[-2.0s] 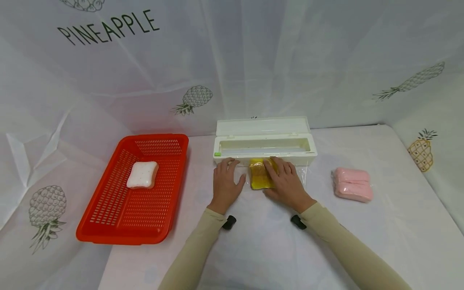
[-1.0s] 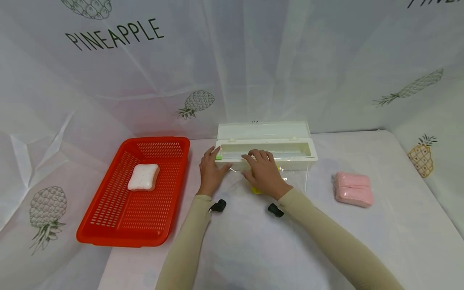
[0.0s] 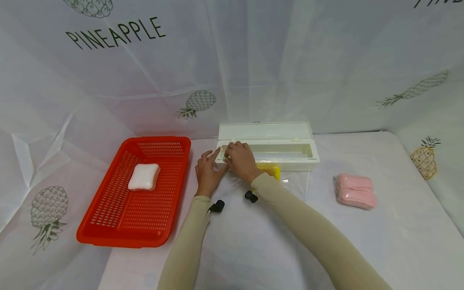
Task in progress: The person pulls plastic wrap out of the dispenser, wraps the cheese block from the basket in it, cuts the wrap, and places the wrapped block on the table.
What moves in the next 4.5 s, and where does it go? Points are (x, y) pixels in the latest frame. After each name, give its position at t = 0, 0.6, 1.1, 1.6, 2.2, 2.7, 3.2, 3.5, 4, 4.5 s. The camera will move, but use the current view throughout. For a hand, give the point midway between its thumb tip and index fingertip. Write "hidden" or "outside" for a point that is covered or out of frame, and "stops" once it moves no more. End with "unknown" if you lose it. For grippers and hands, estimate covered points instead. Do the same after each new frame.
yellow cheese block in plastic wrap: (268, 178) (268, 178) (268, 178) (268, 178) (268, 178) (268, 178) (268, 178) (268, 178) (265, 185) (268, 206)
green cutter slider: (225, 158) (241, 158) (273, 158) (311, 158) hidden hidden (315, 158) stops
left hand: (224, 157) (225, 156) (225, 157) (225, 157) (231, 162) (234, 172) (228, 181) (242, 175) (261, 174) (272, 193)
right hand: (225, 160) (240, 159) (275, 160) (314, 160) (305, 163) (302, 167) (301, 177) (288, 173) (273, 178) (276, 200)

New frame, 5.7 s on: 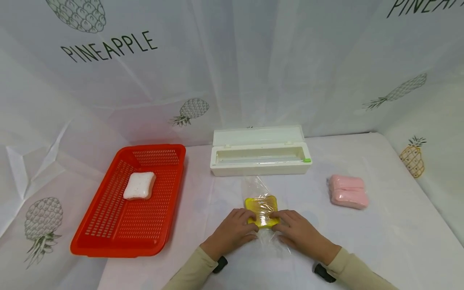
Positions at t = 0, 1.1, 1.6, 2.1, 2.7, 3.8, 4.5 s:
yellow cheese block in plastic wrap: (261, 212) (261, 212) (261, 211) (261, 210) (263, 218) stops
left hand: (259, 238) (256, 220) (254, 210) (256, 215) (259, 230) (250, 204) (252, 198)
right hand: (277, 237) (271, 215) (270, 213) (268, 219) (272, 226) (272, 197) (270, 202)

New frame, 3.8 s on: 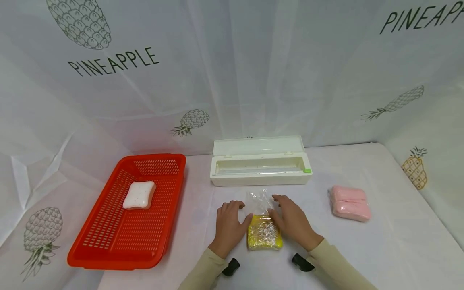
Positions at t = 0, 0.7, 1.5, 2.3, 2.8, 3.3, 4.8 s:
yellow cheese block in plastic wrap: (265, 232) (265, 232) (265, 233) (264, 233) (265, 227) (267, 231) (318, 237)
left hand: (250, 214) (253, 208) (262, 235) (264, 245) (262, 231) (255, 222) (309, 242)
right hand: (272, 207) (270, 212) (272, 233) (269, 246) (275, 232) (275, 221) (333, 243)

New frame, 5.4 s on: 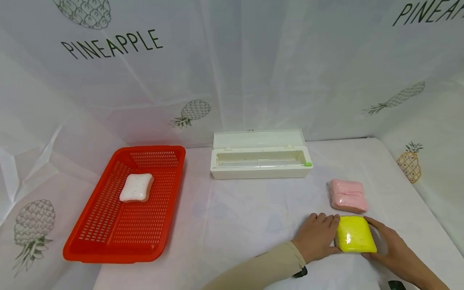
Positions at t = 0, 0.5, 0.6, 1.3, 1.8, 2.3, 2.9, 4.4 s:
left hand: (345, 240) (339, 239) (328, 235) (240, 172) (241, 166) (239, 169) (238, 168) (225, 164)
right hand: (370, 239) (379, 240) (376, 232) (303, 176) (291, 165) (289, 170) (290, 167) (306, 160)

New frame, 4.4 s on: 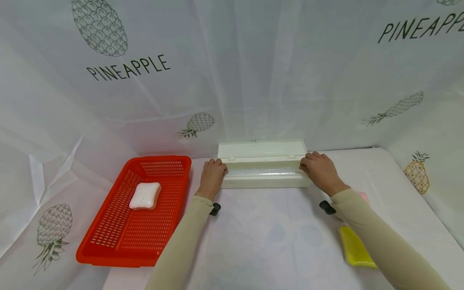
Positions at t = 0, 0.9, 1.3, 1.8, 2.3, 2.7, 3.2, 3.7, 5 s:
clear plastic wrap sheet: (264, 168) (264, 165) (265, 164) (265, 163) (266, 162) (266, 162) (266, 166) (267, 175) (267, 210)
left hand: (228, 172) (224, 167) (221, 163) (217, 158) (214, 155) (212, 154) (210, 158) (209, 175) (218, 250)
right hand: (305, 169) (311, 162) (316, 158) (320, 155) (325, 153) (330, 153) (333, 160) (338, 177) (332, 251)

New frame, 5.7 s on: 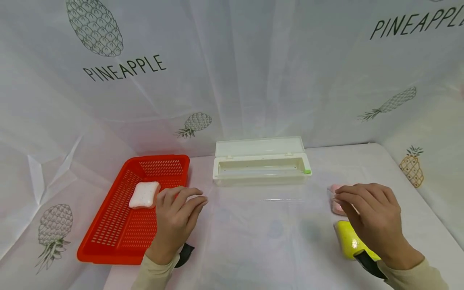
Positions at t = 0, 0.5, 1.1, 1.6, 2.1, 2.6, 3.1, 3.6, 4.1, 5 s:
clear plastic wrap sheet: (267, 189) (266, 201) (263, 214) (262, 215) (262, 215) (263, 214) (264, 195) (264, 197) (263, 222) (262, 221)
left hand: (205, 202) (208, 227) (219, 260) (219, 260) (219, 263) (216, 259) (199, 211) (197, 215) (214, 271) (212, 266)
right hand: (345, 200) (342, 230) (316, 263) (316, 261) (316, 265) (317, 262) (344, 217) (354, 219) (327, 276) (314, 281)

